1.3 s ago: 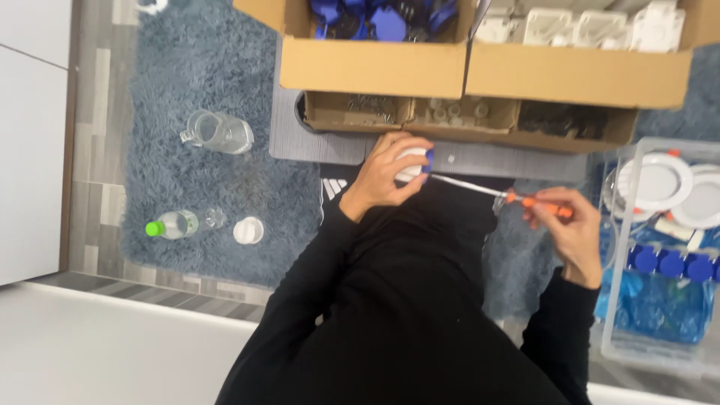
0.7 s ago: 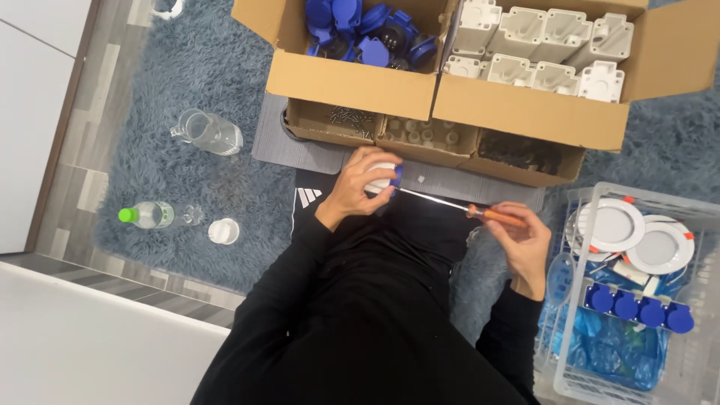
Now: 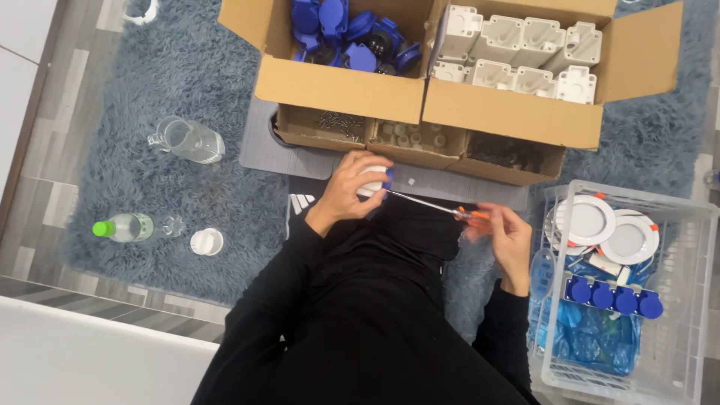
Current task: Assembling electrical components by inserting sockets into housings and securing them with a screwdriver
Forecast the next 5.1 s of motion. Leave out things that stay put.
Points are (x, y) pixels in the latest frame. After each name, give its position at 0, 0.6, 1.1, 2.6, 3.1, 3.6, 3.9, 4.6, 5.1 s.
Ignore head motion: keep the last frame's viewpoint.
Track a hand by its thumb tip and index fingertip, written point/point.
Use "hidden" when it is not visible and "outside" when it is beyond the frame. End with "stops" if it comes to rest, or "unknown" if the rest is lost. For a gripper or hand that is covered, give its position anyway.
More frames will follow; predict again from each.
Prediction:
orange-handled screwdriver: (448, 210) (450, 211) (449, 209) (475, 157) (458, 186) (424, 178) (423, 194) (440, 194) (441, 201)
white housing with blue socket: (374, 180) (370, 178) (372, 181) (391, 120) (370, 138) (341, 149) (328, 149) (329, 159) (329, 159)
left hand: (387, 191)/(389, 183) (383, 189)/(386, 179) (381, 196)/(386, 182) (397, 131)/(401, 128) (376, 146)/(375, 147) (350, 157)/(347, 156) (340, 157)/(343, 151) (286, 118)/(287, 117) (304, 129)/(296, 129)
right hand: (487, 213)/(480, 207) (492, 208)/(486, 207) (495, 209)/(488, 205) (512, 146)/(503, 150) (482, 190)/(487, 183) (451, 184)/(452, 178) (445, 203)/(452, 197) (465, 207)/(475, 203) (462, 222)/(474, 212)

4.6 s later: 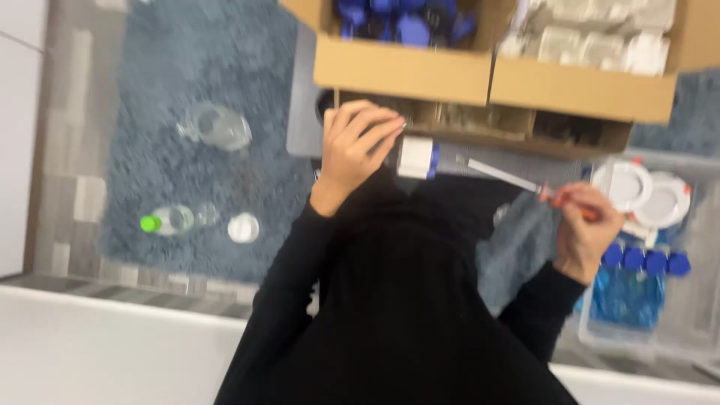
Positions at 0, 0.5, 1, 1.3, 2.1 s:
orange-handled screwdriver: (533, 188) (532, 195) (517, 181) (520, 185) (517, 195)
left hand: (400, 125)/(402, 125) (415, 135)/(407, 136) (440, 177)/(440, 142) (437, 180)/(443, 156) (443, 178)/(443, 167)
right hand: (566, 202)/(574, 197) (557, 216)/(571, 205) (565, 196)/(564, 192) (571, 198)/(565, 196) (561, 202)/(558, 200)

